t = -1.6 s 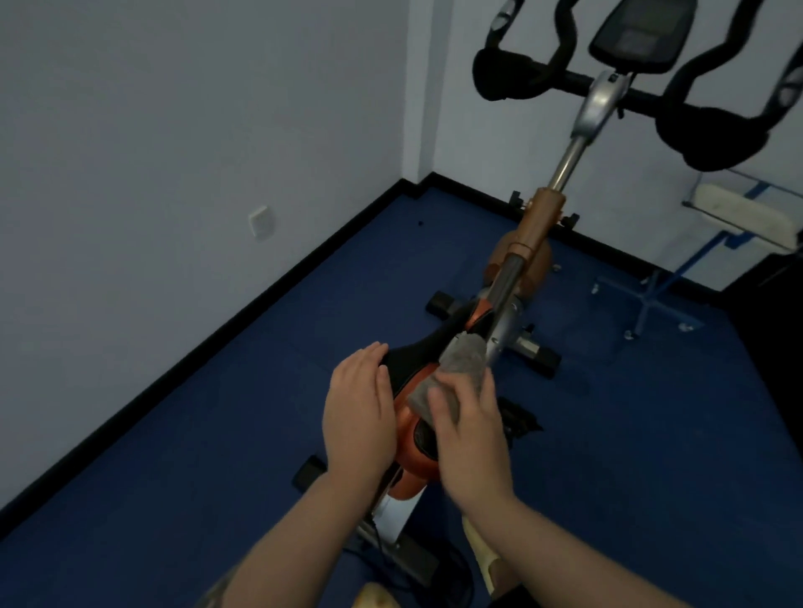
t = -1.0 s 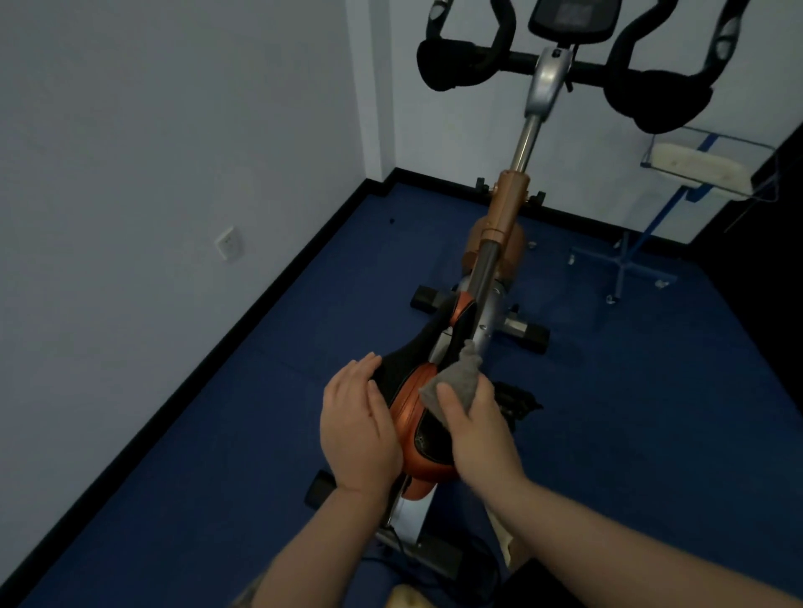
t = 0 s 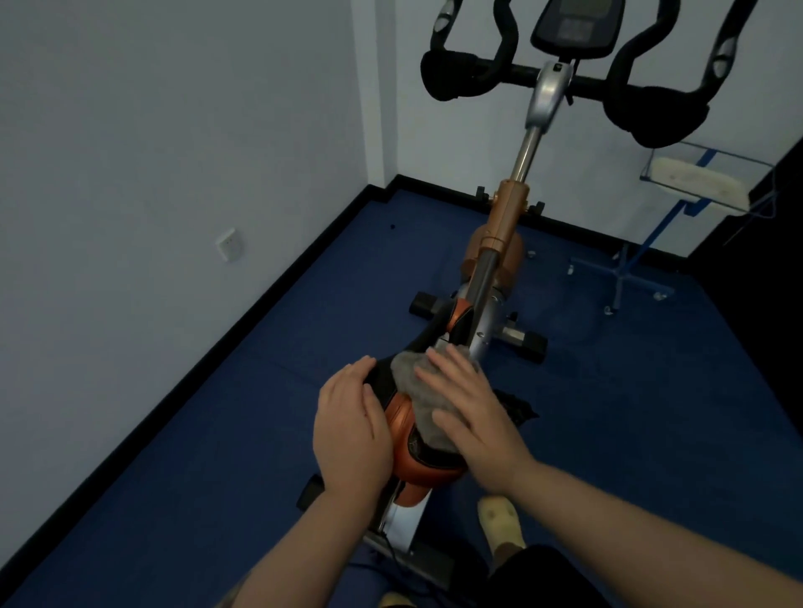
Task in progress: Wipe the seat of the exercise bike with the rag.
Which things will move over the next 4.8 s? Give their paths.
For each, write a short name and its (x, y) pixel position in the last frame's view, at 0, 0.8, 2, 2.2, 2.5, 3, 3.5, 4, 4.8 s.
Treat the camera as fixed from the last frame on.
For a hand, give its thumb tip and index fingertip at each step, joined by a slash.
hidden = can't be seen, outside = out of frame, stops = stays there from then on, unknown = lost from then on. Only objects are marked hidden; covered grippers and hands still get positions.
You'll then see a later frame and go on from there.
gray rag: (429, 390) (429, 336) (404, 359) (428, 332) (431, 344) (417, 357) (400, 354) (350, 423) (346, 397)
left hand: (361, 385)/(372, 360) (379, 385)/(354, 362) (373, 394)/(349, 373) (373, 393)/(350, 373) (395, 395)/(350, 375) (394, 410)/(359, 382) (391, 420)/(331, 430) (470, 413)/(387, 431) (468, 415)/(393, 433)
right hand: (430, 400)/(420, 360) (408, 355)/(392, 336) (390, 361)/(369, 354) (424, 319)/(418, 325) (436, 339)/(408, 335) (418, 379)/(383, 362) (390, 343)/(377, 347) (375, 459)/(327, 451) (326, 399)/(314, 401)

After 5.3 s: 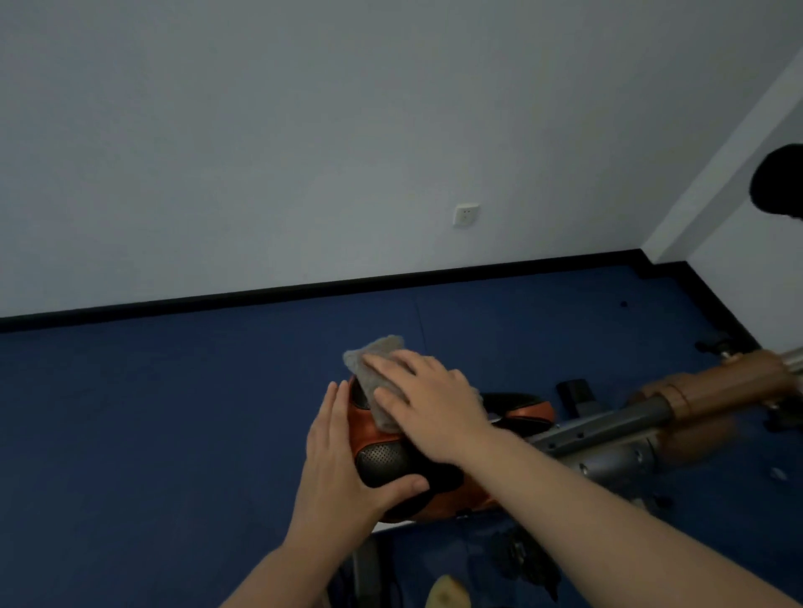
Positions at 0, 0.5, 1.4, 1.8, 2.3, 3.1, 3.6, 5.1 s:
gray rag: (389, 379) (430, 390) (519, 407) (437, 432) (389, 463) (392, 462) (383, 453) (406, 425)
left hand: (427, 484)/(345, 375) (368, 419)/(371, 369) (401, 400)/(431, 387) (379, 386)/(420, 382) (371, 399)/(412, 386) (371, 400)/(412, 386) (357, 386)/(390, 363) (352, 389)/(388, 364)
right hand: (378, 386)/(368, 353) (423, 380)/(424, 372) (506, 400)/(569, 411) (413, 427)/(485, 428) (349, 470)/(422, 456) (357, 452)/(429, 448) (331, 455)/(425, 446) (381, 419)/(444, 402)

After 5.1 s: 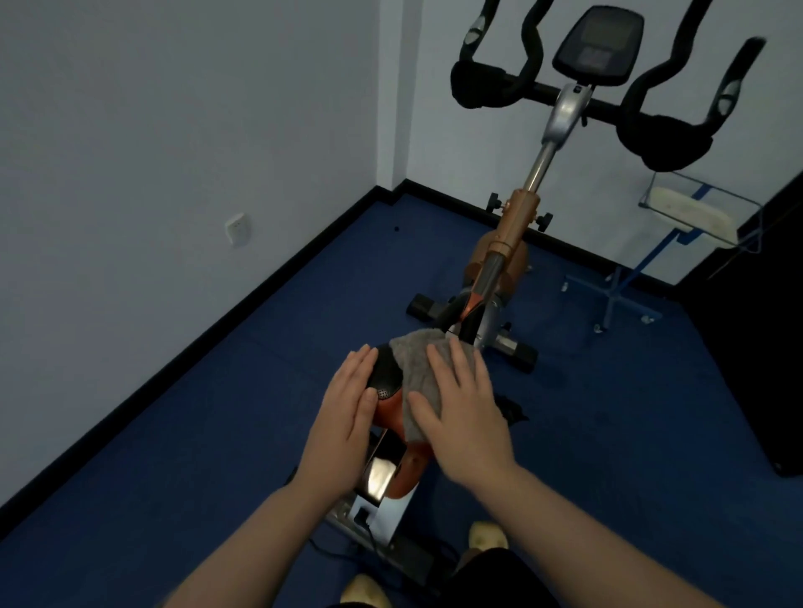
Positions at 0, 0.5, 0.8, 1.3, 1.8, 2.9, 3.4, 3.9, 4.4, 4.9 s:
gray rag: (429, 376) (455, 384) (450, 353) (465, 317) (445, 325) (381, 392) (377, 414) (373, 403) (392, 364) (428, 329)
left hand: (372, 391)/(375, 351) (371, 385)/(372, 349) (379, 362)/(382, 343) (389, 359)/(383, 343) (403, 366)/(371, 343) (477, 400)/(409, 402) (468, 405)/(436, 405) (467, 404)/(438, 404) (477, 401)/(418, 404) (485, 404)/(356, 369)
right hand: (412, 389)/(435, 339) (434, 387)/(475, 359) (435, 355)/(473, 333) (455, 309)/(486, 289) (438, 305)/(427, 320) (365, 408)/(341, 414) (339, 437)/(356, 428) (335, 408)/(349, 415) (360, 347)/(362, 360) (399, 316)/(411, 331)

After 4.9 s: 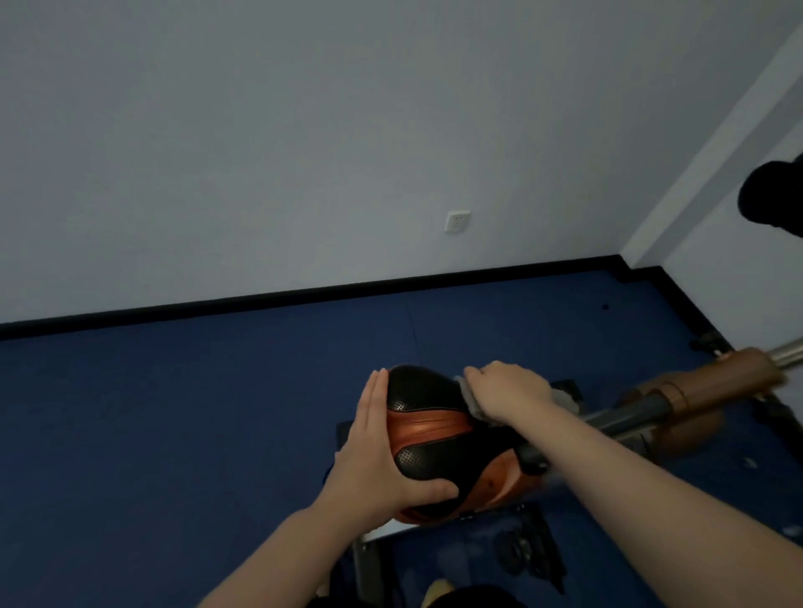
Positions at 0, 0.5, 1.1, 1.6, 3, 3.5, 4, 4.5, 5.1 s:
gray rag: (496, 396) (452, 392) (506, 401) (440, 390) (531, 402) (514, 406) (468, 411) (448, 421) (465, 442)
left hand: (456, 493)/(387, 365) (431, 500)/(394, 362) (427, 501)/(389, 358) (429, 499)/(390, 359) (438, 381)/(455, 368) (430, 376)/(445, 363) (413, 375)/(441, 367) (402, 371)/(435, 366) (406, 383)/(437, 366)
right hand: (475, 362)/(482, 386) (408, 362)/(421, 370) (475, 362)/(481, 388) (406, 387)/(408, 359) (497, 385)/(543, 381) (476, 390)/(538, 385) (422, 403)/(494, 395) (417, 423)/(481, 406) (437, 434)/(501, 439)

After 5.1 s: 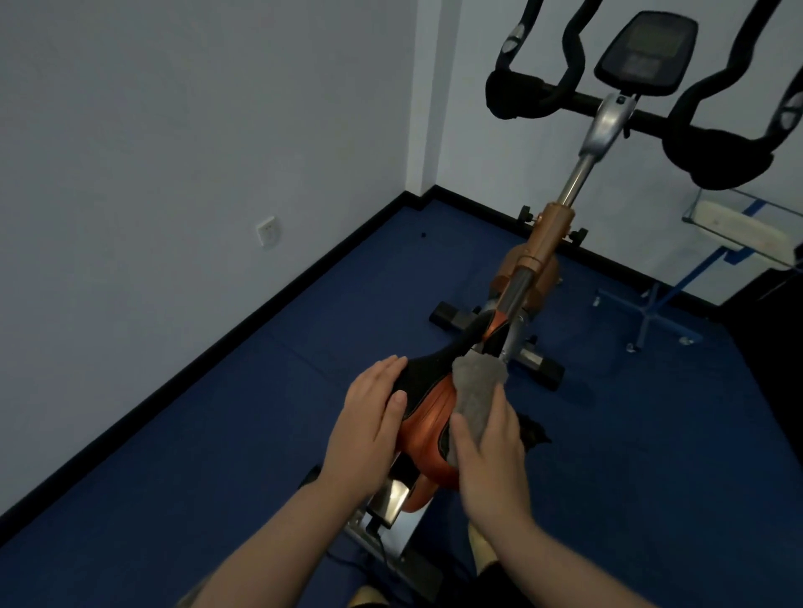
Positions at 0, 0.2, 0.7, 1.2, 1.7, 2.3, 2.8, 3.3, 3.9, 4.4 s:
gray rag: (476, 395) (490, 353) (496, 306) (461, 339) (398, 380) (392, 424) (381, 399) (390, 385) (388, 413) (375, 393)
left hand: (401, 390)/(406, 357) (400, 389)/(406, 358) (391, 367)/(402, 353) (409, 393)/(360, 381) (475, 426)/(406, 435) (487, 438)/(457, 430) (493, 443)/(458, 422) (503, 445)/(374, 412) (502, 442)/(369, 417) (496, 444)/(440, 431)
right hand: (456, 407)/(494, 371) (477, 353)/(493, 353) (486, 298)/(489, 301) (438, 347)/(431, 357) (391, 378)/(356, 372) (381, 436)/(365, 437) (369, 389)/(360, 390) (373, 381)/(359, 376) (373, 407)/(351, 410) (358, 384)/(350, 392)

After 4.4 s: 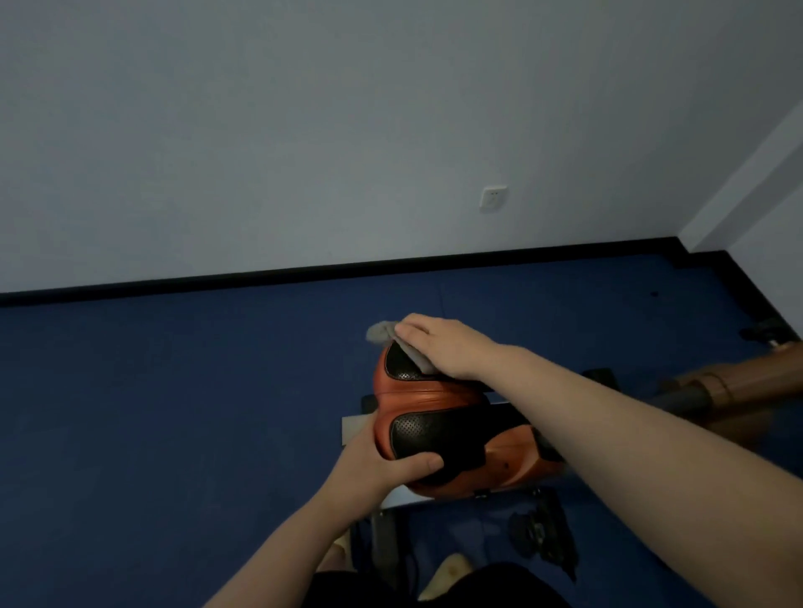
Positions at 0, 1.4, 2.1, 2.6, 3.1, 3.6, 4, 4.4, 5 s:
gray rag: (404, 346) (481, 369) (522, 385) (457, 395) (460, 405) (444, 433) (550, 395) (532, 367) (520, 368)
left hand: (443, 467)/(425, 420) (416, 361)/(433, 333) (413, 361)/(443, 333) (410, 356)/(440, 335) (404, 358)/(440, 338) (412, 357)/(444, 339) (429, 348)/(453, 338) (425, 340)/(442, 331) (431, 391)/(393, 331)
right hand: (392, 326)/(391, 332) (444, 358)/(450, 347) (489, 377)/(547, 379) (454, 390)/(488, 378) (450, 399)/(493, 387) (425, 415)/(493, 434) (533, 379)/(592, 405) (493, 360)/(491, 354) (486, 352)/(483, 362)

